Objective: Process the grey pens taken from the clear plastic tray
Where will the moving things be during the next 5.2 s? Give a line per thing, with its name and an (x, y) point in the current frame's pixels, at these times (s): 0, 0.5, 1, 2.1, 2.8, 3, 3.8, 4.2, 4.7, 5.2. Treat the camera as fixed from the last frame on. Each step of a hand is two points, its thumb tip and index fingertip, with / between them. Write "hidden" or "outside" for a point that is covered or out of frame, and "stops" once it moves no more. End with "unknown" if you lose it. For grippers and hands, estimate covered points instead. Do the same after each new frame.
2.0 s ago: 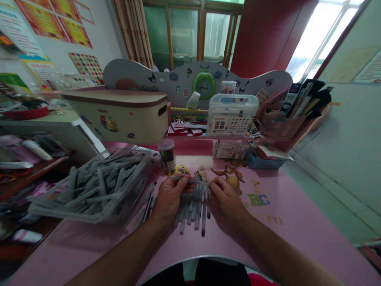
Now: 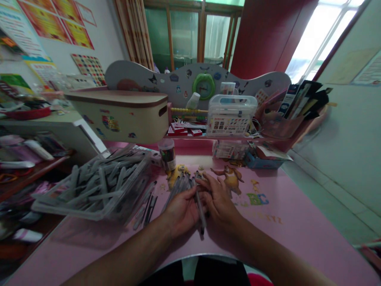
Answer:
grey gel pen: (200, 208) (192, 199) (13, 152) hidden hidden hidden hidden hidden hidden hidden
grey gel pen: (207, 199) (207, 199) (207, 199) (207, 199) (213, 186) (209, 171) (198, 185) stops
left hand: (198, 186)/(203, 183) (198, 187)/(201, 181) (68, 154)/(67, 140) (148, 186)/(138, 172) (195, 192)/(203, 187) (198, 192)/(206, 184) (201, 185)/(202, 186) (204, 188)/(202, 186) stops
right hand: (205, 194)/(199, 174) (218, 186)/(214, 170) (217, 186)/(213, 174) (216, 186)/(213, 186) (216, 196)/(217, 196) (214, 185)/(214, 186) (205, 195)/(200, 193) (203, 200)/(195, 199) (202, 196)/(197, 204) (204, 198)/(199, 201)

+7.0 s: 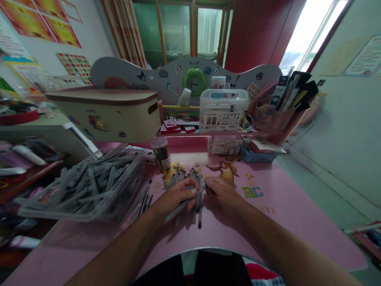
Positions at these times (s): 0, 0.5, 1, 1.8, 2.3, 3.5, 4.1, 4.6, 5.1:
grey gel pen: (180, 207) (187, 178) (186, 178) (186, 178) (185, 177) (179, 177) (196, 203) (189, 200) (38, 142)
left hand: (198, 188)/(197, 189) (191, 175)/(194, 175) (190, 173)/(192, 176) (190, 173)/(192, 176) (189, 172)/(191, 175) (191, 173)/(189, 171) (200, 189)/(204, 184) (195, 186)/(198, 185) (93, 152)/(87, 145)
right hand: (205, 178)/(209, 190) (206, 174)/(211, 183) (205, 176)/(210, 186) (205, 176)/(210, 186) (204, 178)/(209, 186) (202, 179)/(207, 182) (201, 188)/(193, 185) (209, 179)/(203, 176) (210, 184)/(204, 180)

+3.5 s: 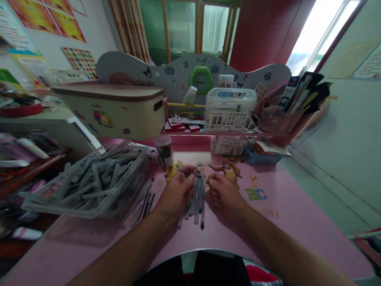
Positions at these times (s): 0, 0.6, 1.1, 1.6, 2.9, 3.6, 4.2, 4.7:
grey gel pen: (183, 176) (200, 203) (192, 200) (45, 136) (97, 175) hidden hidden hidden
grey gel pen with black end: (203, 209) (203, 209) (203, 209) (203, 209) (203, 209) (205, 206) (207, 209) (208, 168)
left hand: (196, 173)/(193, 170) (204, 189)/(209, 185) (199, 186)/(202, 185) (100, 148)/(94, 141) (95, 159)/(106, 156) (162, 184)/(175, 179) (190, 170)/(191, 162) unknown
right hand: (207, 179)/(211, 182) (205, 188)/(197, 185) (214, 180)/(208, 176) (214, 185)/(208, 180) (214, 194)/(207, 189) (208, 192)/(205, 196) (216, 196)/(212, 197) (210, 182)/(208, 183)

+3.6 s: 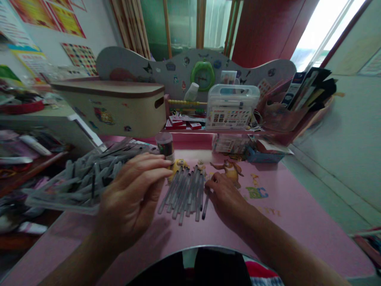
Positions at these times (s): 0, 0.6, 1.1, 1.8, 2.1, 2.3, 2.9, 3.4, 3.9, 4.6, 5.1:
grey gel pen with black end: (206, 203) (207, 207) (209, 166) (207, 167) (206, 167) (205, 167) (194, 179) (194, 179) (194, 178) hidden hidden
bunch of grey pens: (185, 192) (192, 194) (195, 193) (198, 193) (198, 193) (200, 196) (201, 202) stops
left hand: (163, 182)/(176, 177) (191, 168)/(192, 160) unknown
right hand: (208, 190)/(206, 194) (216, 194)/(213, 195) (211, 180)/(209, 181) (213, 180)/(211, 185) (214, 178)/(212, 182) (208, 181)/(206, 185) (205, 193)/(200, 197) (206, 190)/(205, 197) (205, 190)/(200, 194) (207, 187)/(211, 193) (207, 190)/(206, 197)

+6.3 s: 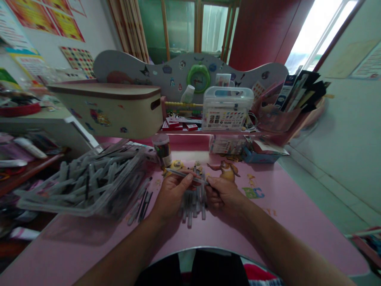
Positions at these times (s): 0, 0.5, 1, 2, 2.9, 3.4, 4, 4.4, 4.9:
grey gel pen with black end: (183, 176) (183, 175) (184, 174) (185, 176) (184, 174) (170, 168) (186, 184) (191, 196) (194, 213)
left hand: (196, 176)/(196, 176) (193, 173)/(193, 174) (189, 170)/(190, 173) (191, 171)/(191, 174) (187, 169)/(187, 172) (167, 161)/(174, 163) (190, 170)/(191, 177) (196, 182)/(200, 178) (200, 188)/(205, 179)
right hand: (205, 176)/(211, 191) (206, 178)/(208, 176) (205, 179)/(210, 181) (207, 178)/(209, 179) (208, 185)/(213, 178) (207, 181)/(214, 186) (205, 182)/(205, 184) (212, 184)/(208, 176) (193, 204)/(183, 187)

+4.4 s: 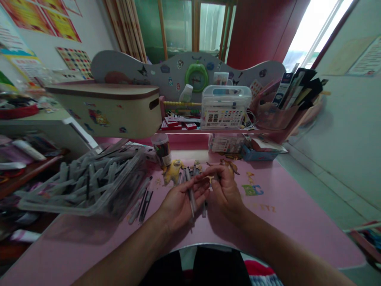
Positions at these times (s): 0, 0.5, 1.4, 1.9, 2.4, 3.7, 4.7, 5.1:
grey gel pen with black end: (191, 195) (194, 211) (116, 178) (49, 150) (59, 157) hidden hidden hidden
grey gel pen: hidden hidden (203, 189) (203, 189) (203, 189) (210, 179) (189, 182) (191, 181)
right hand: (211, 181)/(207, 174) (193, 202)/(183, 186) (208, 181)/(204, 169) (207, 182)/(202, 170) (207, 182)/(202, 170) (213, 188)/(213, 189) (198, 189)/(189, 185) (198, 189)/(190, 194)

